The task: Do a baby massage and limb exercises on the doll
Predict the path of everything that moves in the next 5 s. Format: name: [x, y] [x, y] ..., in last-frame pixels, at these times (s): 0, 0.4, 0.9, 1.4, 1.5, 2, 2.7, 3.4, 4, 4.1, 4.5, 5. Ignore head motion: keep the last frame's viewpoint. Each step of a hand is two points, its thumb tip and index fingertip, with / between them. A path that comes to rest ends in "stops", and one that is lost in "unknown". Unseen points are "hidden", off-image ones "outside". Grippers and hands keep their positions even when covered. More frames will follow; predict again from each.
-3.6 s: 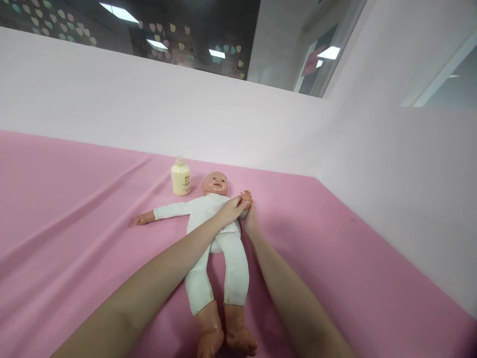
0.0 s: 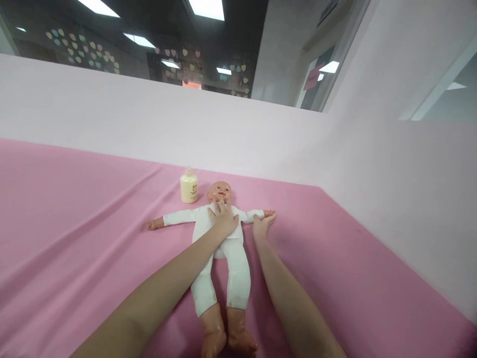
left hand: [236, 215]/[229, 199] [220, 215]/[212, 206] [196, 222]/[198, 225] [188, 205]/[184, 199] [188, 206]/[183, 199] [210, 231]/[210, 230] [207, 229]/[209, 228] [208, 230]/[209, 230] [206, 234]/[209, 219] [204, 234]/[206, 211] [203, 228]/[201, 207] [210, 231]/[208, 210]
right hand: [256, 215]/[275, 210] [253, 215]/[268, 206] [229, 221]/[225, 218] [232, 215]/[229, 217] [232, 213]/[228, 214] [189, 240]/[185, 223] [196, 228]/[182, 224] [198, 223]/[187, 221] [193, 239]/[190, 211] [195, 236]/[193, 207] [200, 231]/[192, 221] [197, 229]/[197, 228]

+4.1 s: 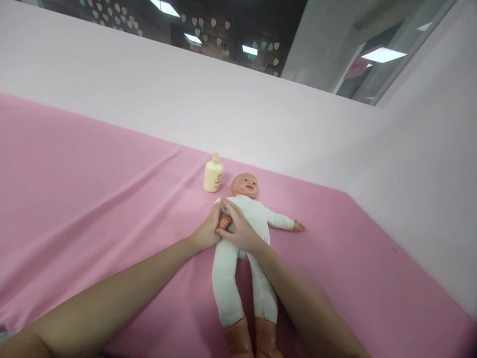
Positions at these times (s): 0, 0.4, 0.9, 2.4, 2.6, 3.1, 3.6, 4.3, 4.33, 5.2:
left hand: [226, 228]/[229, 204] [223, 220]/[223, 198] [231, 225]/[231, 203] [228, 222]/[235, 220] [228, 222]/[237, 219] [226, 219]/[224, 195] [230, 223]/[234, 205] [227, 213]/[229, 215] [227, 213]/[229, 215] [230, 215]/[231, 214]
right hand: [218, 229]/[218, 199] [224, 225]/[216, 213] [222, 223]/[221, 222] [217, 227]/[221, 199] [217, 228]/[221, 198] [225, 224]/[214, 209] [221, 223]/[220, 227] [220, 224]/[217, 209] [220, 224]/[217, 209] [225, 215]/[218, 209]

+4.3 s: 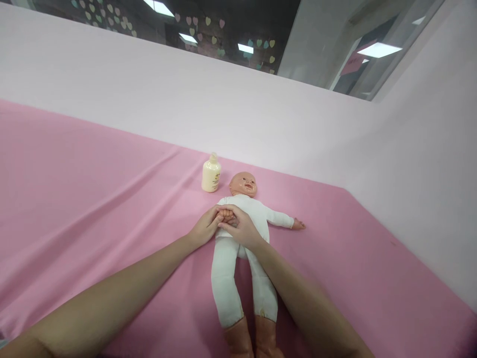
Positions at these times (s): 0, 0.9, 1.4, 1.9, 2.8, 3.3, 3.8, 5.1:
left hand: [225, 211]/[228, 213] [228, 214]/[229, 213] [222, 211]/[227, 214] [228, 215]/[229, 212] [229, 216]/[231, 215] [225, 213]/[226, 213] [222, 215]/[220, 197] [221, 216]/[232, 201]
right hand: [218, 223]/[215, 208] [223, 213]/[216, 208] [221, 214]/[215, 207] [225, 210]/[214, 209] [224, 215]/[216, 214] [219, 219]/[219, 198] [219, 219]/[219, 196] [224, 216]/[216, 210]

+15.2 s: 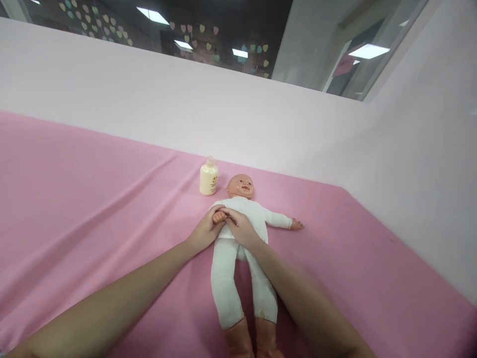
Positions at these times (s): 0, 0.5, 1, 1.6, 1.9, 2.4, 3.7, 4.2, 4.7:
baby doll in white suit: [240, 234] [240, 234] [241, 233] [242, 236] [244, 236] [246, 229] [246, 226] stops
left hand: [224, 220]/[226, 207] [223, 221]/[223, 204] [220, 214]/[217, 201] [209, 205]/[205, 200] [210, 207]/[208, 200] [222, 216]/[227, 216] [239, 246]/[242, 250] [247, 295]/[254, 278] [243, 276]/[250, 264]
right hand: [225, 217]/[214, 209] [226, 217]/[217, 210] [216, 228]/[213, 211] [218, 254]/[209, 252] [213, 302]/[209, 268] [225, 253]/[221, 234] [226, 295]/[221, 290] unknown

